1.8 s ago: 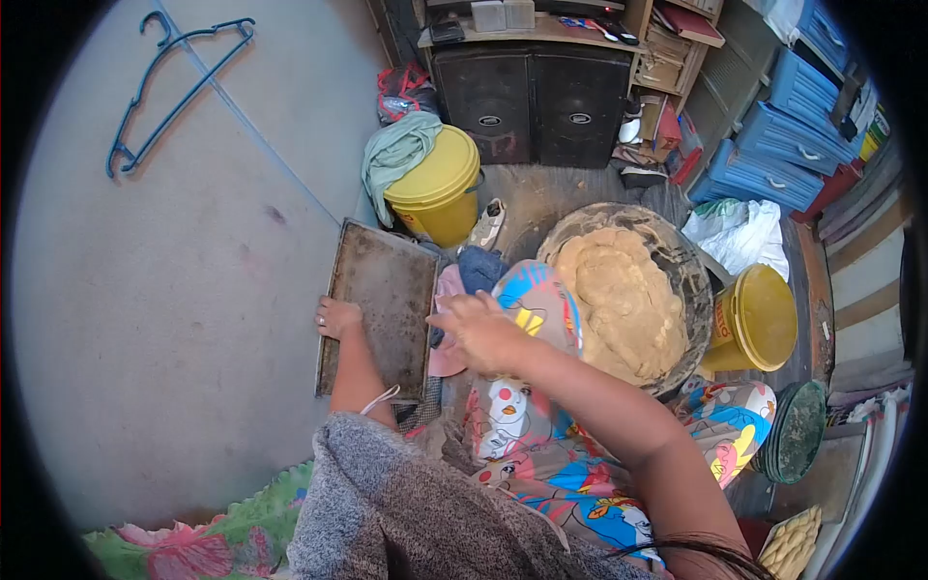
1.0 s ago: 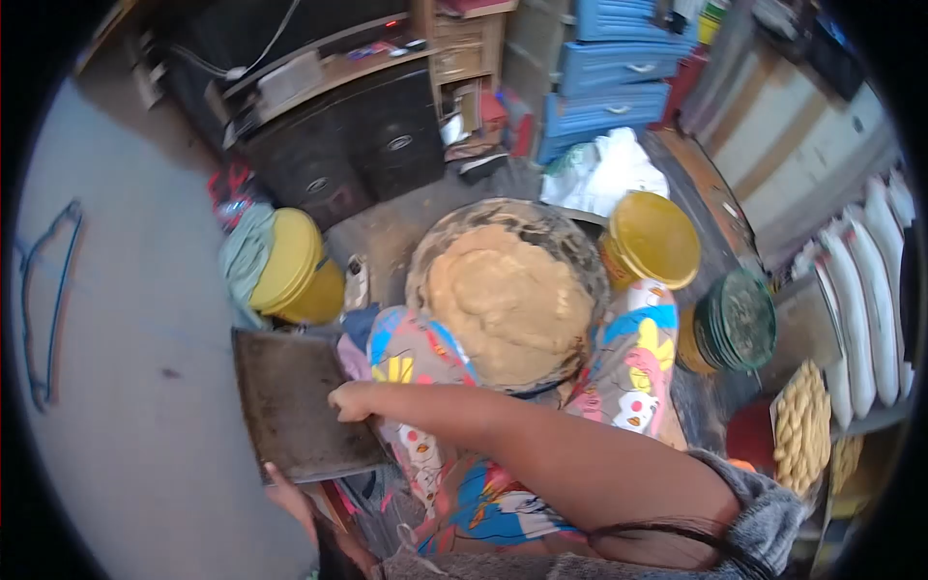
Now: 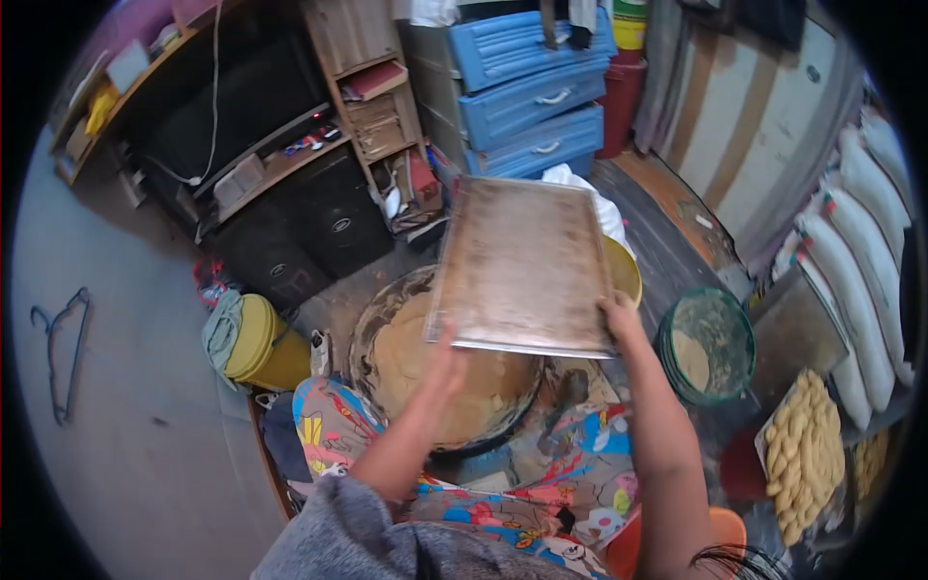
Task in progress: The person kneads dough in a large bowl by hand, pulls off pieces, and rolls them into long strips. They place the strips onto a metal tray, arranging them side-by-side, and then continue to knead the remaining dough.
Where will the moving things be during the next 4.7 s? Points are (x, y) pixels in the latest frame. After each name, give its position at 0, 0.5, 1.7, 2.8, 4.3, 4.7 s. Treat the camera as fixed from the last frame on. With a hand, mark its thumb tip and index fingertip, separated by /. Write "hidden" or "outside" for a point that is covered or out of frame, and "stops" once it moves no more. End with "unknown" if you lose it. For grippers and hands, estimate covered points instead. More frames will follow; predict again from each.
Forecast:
metal baking tray: (525, 267) (588, 271) (585, 277) (589, 284) stops
large mass of dough: (444, 370) (444, 370) (444, 370) (443, 366) (463, 371) (450, 365)
left hand: (448, 319)/(460, 315) (553, 338)/(563, 343) (536, 313)/(539, 309) (352, 343)/(350, 327) (334, 317)/(332, 302) (340, 321)/(337, 305)
right hand: (600, 299)/(600, 295) (577, 316)/(593, 290) (589, 341)/(579, 316) (468, 370)/(453, 358) (383, 355)/(385, 340) (393, 375)/(390, 367)

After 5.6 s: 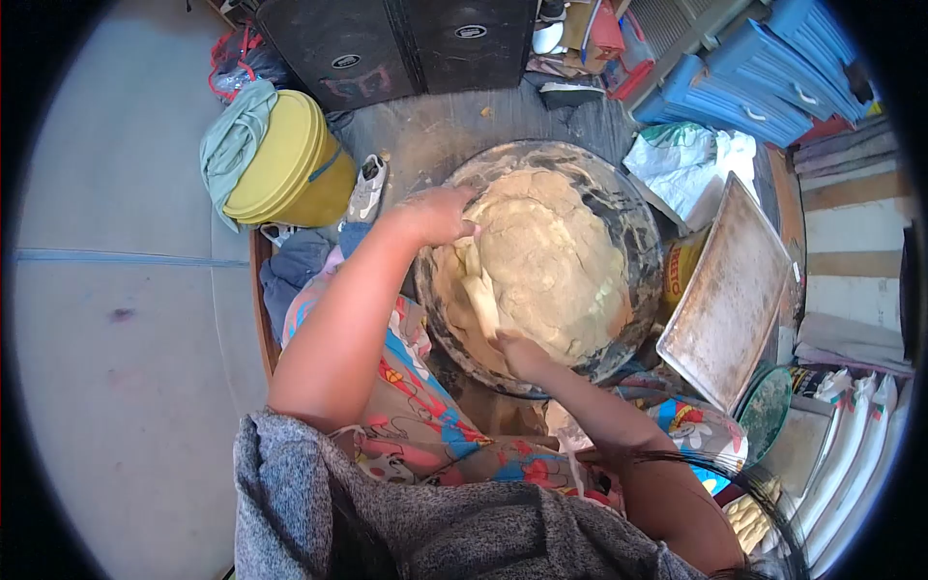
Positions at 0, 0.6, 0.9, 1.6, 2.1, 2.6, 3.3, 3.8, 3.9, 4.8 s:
large mass of dough: (536, 268) (542, 286) (540, 279) (538, 273) stops
long dough strip: (480, 297) (569, 257) (537, 258) (533, 258) (537, 260) (536, 259) (531, 260) (538, 279) (557, 271) (541, 272)
left hand: (476, 230)/(473, 191) (520, 295)/(512, 285) (487, 280)/(468, 265) (486, 318)/(475, 317) (506, 293)/(484, 277) (498, 300)/(488, 292) (489, 349)/(495, 318) (507, 315)/(498, 285) (539, 305)/(532, 269) (503, 285)/(497, 286)
right hand: (507, 353)/(494, 332) (640, 311)/(637, 277) (547, 351)/(547, 326) (520, 354)/(516, 333) (540, 320)/(532, 316) (590, 313)/(570, 309) (526, 356)/(525, 335) (579, 324)/(569, 318) (610, 297)/(613, 284) (534, 367)/(538, 352)

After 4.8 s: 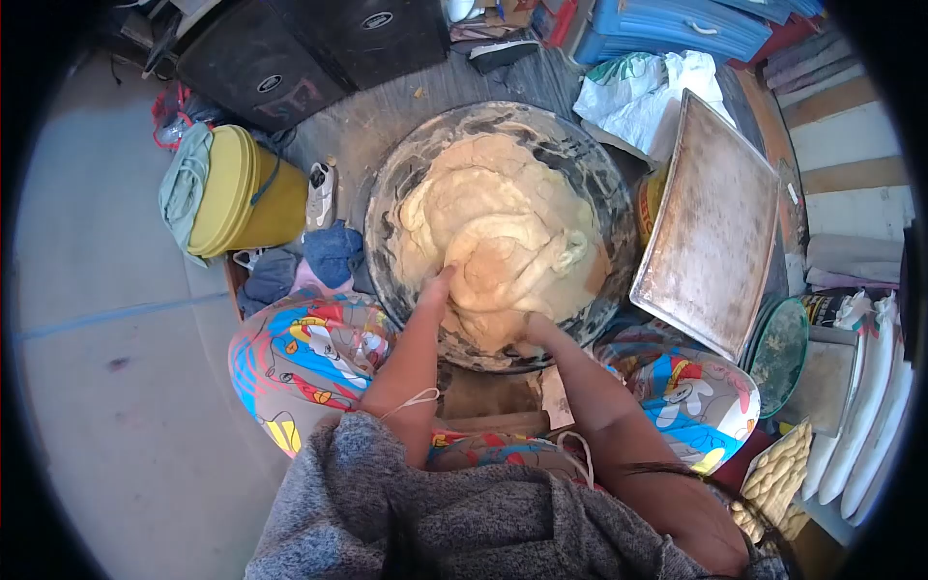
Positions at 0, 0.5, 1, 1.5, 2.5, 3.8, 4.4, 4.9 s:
long dough strip: (505, 239) (491, 255) (504, 247) (489, 136) (330, 178) (267, 176) (360, 209) (357, 218)
left hand: (456, 260)/(455, 263) (475, 274)/(475, 275) (487, 283)/(472, 240) (551, 133)/(532, 105) (237, 150)/(294, 62) unknown
right hand: (516, 340)/(519, 323) (522, 233)/(512, 226) (533, 273)/(534, 246) (499, 213)/(512, 164) (485, 294)/(494, 270) (460, 337)/(466, 327) (481, 261)/(476, 234) (426, 276)/(419, 245)

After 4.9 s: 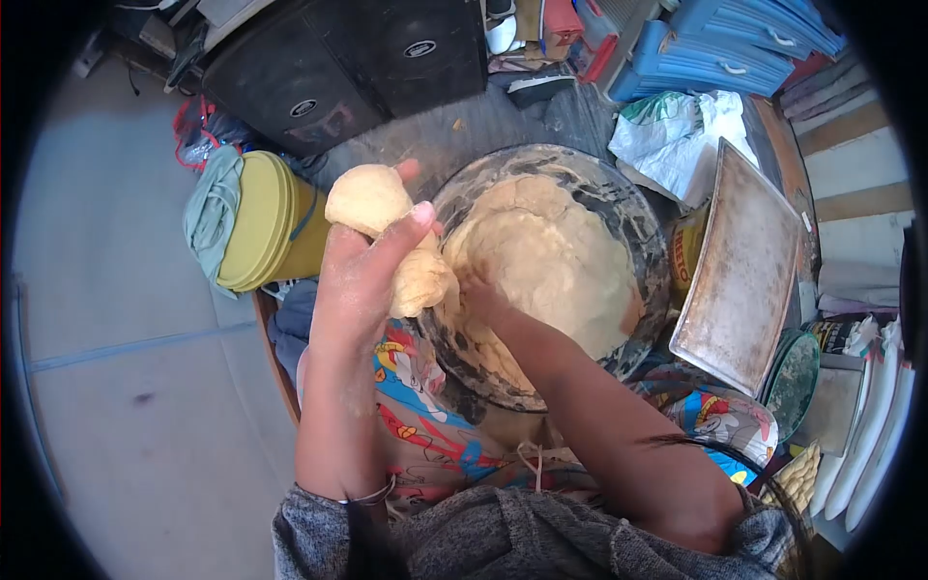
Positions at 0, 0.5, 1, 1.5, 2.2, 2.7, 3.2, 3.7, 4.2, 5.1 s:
long dough strip: (409, 264) (496, 330) (525, 322) (750, 336) (713, 310) (737, 330) (782, 342) (767, 324) (774, 303) (775, 300)
left hand: (427, 205)/(411, 170) (582, 334)/(572, 248) unknown
right hand: (469, 317)/(461, 286) (510, 355)/(513, 295) (644, 364)/(637, 344) (821, 291)/(829, 278) (785, 276)/(796, 259) (791, 238)/(799, 227) (757, 392)/(752, 361) (754, 390)/(754, 385) (766, 340)/(771, 320) (773, 308)/(788, 292)

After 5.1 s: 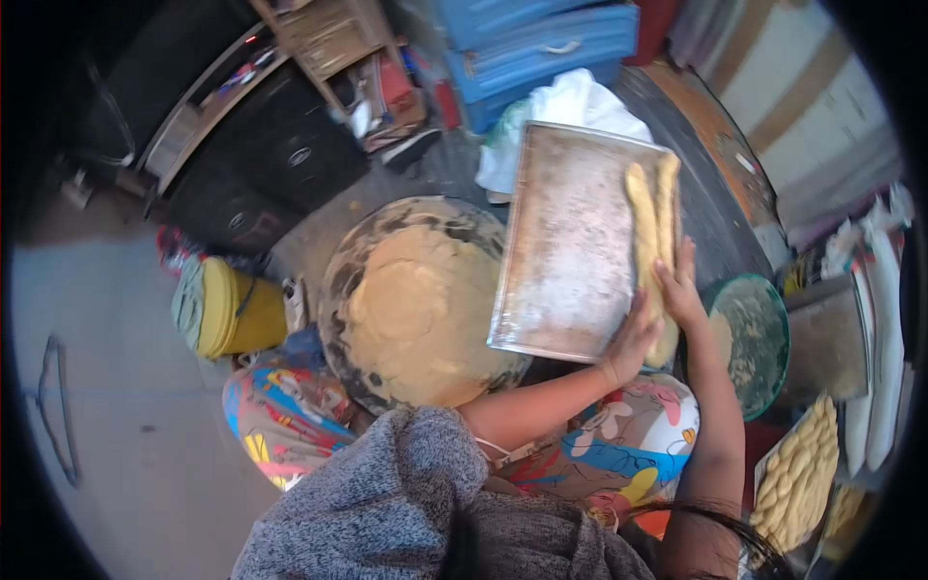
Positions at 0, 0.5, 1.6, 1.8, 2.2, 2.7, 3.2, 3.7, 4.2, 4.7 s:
large mass of dough: (423, 312) (423, 312) (396, 311) (403, 310) (407, 311) (400, 309) (409, 314) (365, 311) (379, 313) (345, 316)
long dough strip: hidden hidden hidden hidden hidden (393, 324) (406, 327) (402, 307) (386, 322) (406, 318)
left hand: (659, 321)/(642, 291) (340, 313)/(324, 280) (291, 316)/(290, 289) (297, 319)/(296, 289) (311, 313)/(311, 285) (330, 317)/(331, 287) (332, 321)/(334, 292) (336, 324)/(336, 290) (339, 324)/(341, 292) (331, 331)/(332, 299)
right hand: (656, 263)/(683, 238) (440, 263)/(426, 231) (377, 328)/(377, 313) (417, 305)/(410, 277) (427, 296)/(434, 276) (406, 353)/(403, 332) (482, 324)/(484, 303) (466, 314)/(470, 311) (411, 313)/(436, 279) (471, 336)/(483, 312)

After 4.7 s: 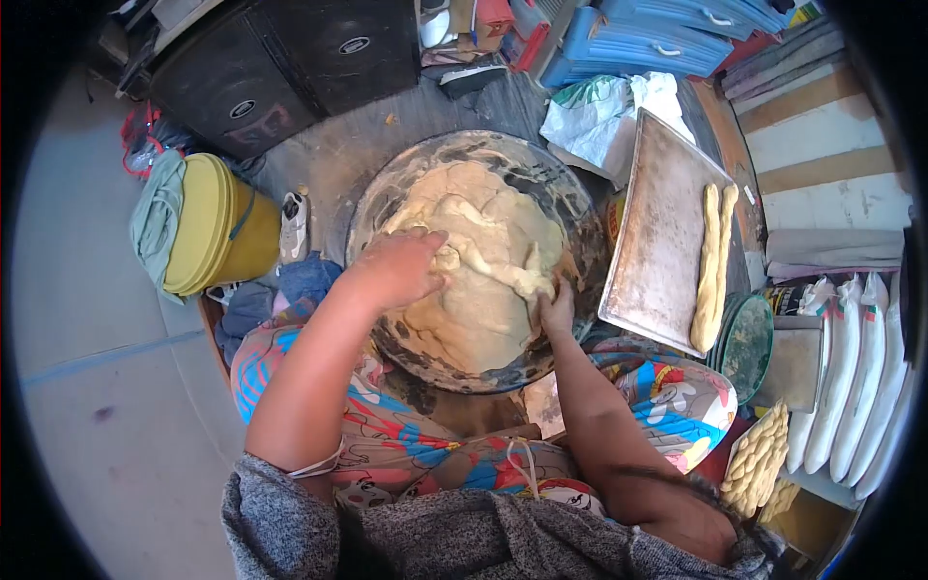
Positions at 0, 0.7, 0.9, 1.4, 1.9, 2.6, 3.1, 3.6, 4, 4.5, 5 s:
large mass of dough: (474, 265) (465, 274) (465, 281) (465, 287) (467, 269) (465, 264) (458, 265) (471, 272) (471, 272) (475, 260) (475, 259)
long dough strip: (496, 270) (505, 267) (524, 266) (491, 279) (493, 283) (491, 253) (409, 275) (491, 285) (528, 231) (487, 232) (498, 164)
left hand: (443, 281)/(435, 236) (454, 278)/(452, 236) (460, 281)/(456, 235) (450, 285)/(445, 238) (439, 281)/(433, 237) (421, 264)/(412, 220) (388, 252)/(384, 205) (423, 272)/(430, 250) (490, 254)/(478, 238) (421, 240)/(425, 220) (463, 165)/(460, 155)
right hand: (535, 295)/(549, 272) (549, 300)/(546, 291) (555, 278)/(551, 267) (504, 324)/(512, 304) (509, 335)/(510, 322) (526, 284)/(549, 264) (428, 320)/(429, 301) (532, 339)/(496, 321) (552, 260)/(562, 253) (473, 290)/(478, 248) (527, 174)/(526, 176)

